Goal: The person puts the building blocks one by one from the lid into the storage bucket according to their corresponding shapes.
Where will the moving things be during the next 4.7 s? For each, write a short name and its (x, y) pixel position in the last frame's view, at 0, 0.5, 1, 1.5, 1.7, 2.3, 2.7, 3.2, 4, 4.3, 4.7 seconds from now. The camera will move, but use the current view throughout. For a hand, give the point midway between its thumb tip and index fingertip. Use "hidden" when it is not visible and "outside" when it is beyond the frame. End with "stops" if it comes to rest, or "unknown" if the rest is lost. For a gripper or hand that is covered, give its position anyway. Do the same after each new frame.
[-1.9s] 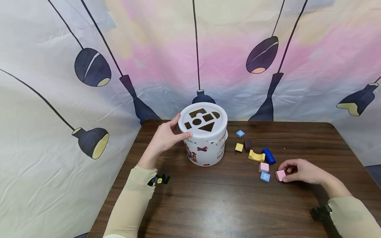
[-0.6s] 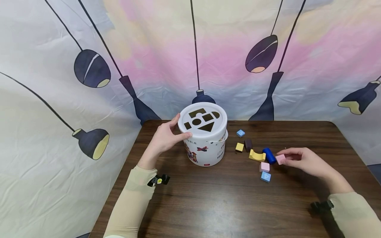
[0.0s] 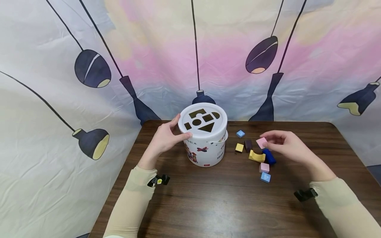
pink half-round block: (262, 143) (248, 133) (236, 119) (224, 112) (222, 110) (218, 110) (216, 111) (216, 113) hidden hidden hidden
right hand: (259, 141) (244, 131) (231, 116) (217, 110) (215, 108) (210, 108) (209, 109) (210, 111) (213, 111) (215, 111) (231, 115)

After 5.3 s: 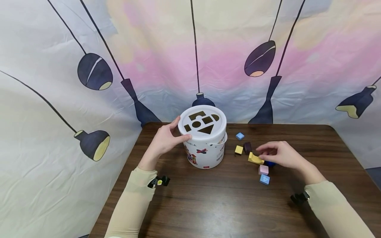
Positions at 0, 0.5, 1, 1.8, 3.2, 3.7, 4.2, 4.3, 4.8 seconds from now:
pink cube block: (264, 170) (264, 170) (264, 170) (263, 170) (264, 164) (260, 157) (250, 141) (248, 139) (242, 131)
right hand: (255, 154) (265, 168) (264, 171) (262, 171) (262, 165) (259, 156) (250, 139) (248, 137) (242, 129)

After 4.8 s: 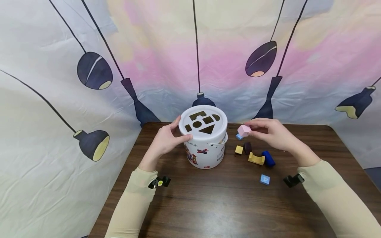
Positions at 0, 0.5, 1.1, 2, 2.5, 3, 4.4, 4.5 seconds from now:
pink cube block: (244, 131) (234, 121) (225, 117) (209, 116) (207, 117) hidden hidden hidden
right hand: (243, 129) (233, 120) (224, 115) (204, 113) (203, 115) (205, 115) (253, 160) (256, 165)

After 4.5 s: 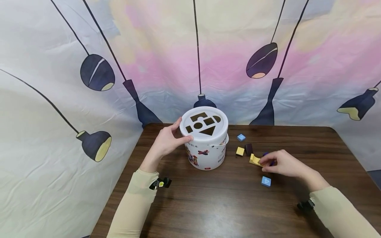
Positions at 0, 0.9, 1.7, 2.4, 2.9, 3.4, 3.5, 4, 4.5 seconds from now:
light blue square block: (266, 181) (265, 181) (266, 182) (267, 181) (262, 162) (246, 143) (242, 141) (218, 127) (200, 123)
right hand: (257, 167) (259, 182) (260, 184) (259, 182) (255, 162) (242, 144) (239, 142) (213, 129) (194, 125)

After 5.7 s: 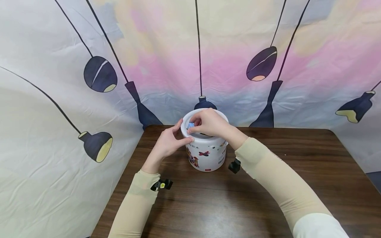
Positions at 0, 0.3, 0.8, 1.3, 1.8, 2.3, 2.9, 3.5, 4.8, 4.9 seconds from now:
dark blue cylinder block: (269, 161) (269, 161) (269, 161) (269, 161) (269, 161) (269, 161) (270, 162) (271, 162) (272, 152) (270, 150)
right hand: (184, 129) (184, 127) (196, 121) (234, 122) (253, 142) (263, 152) (262, 155) (264, 158) (264, 145) (262, 144)

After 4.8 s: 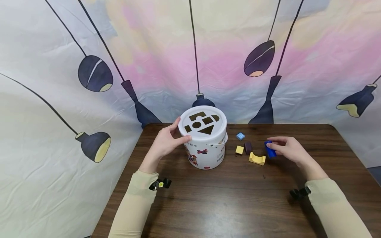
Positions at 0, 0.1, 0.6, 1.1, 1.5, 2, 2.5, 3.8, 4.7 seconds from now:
dark blue cylinder block: (270, 149) (268, 147) (255, 132) (238, 120) (220, 117) (203, 118) (198, 119) hidden hidden
right hand: (263, 143) (261, 141) (250, 125) (235, 113) (216, 111) (199, 113) (193, 113) (196, 114) (245, 125)

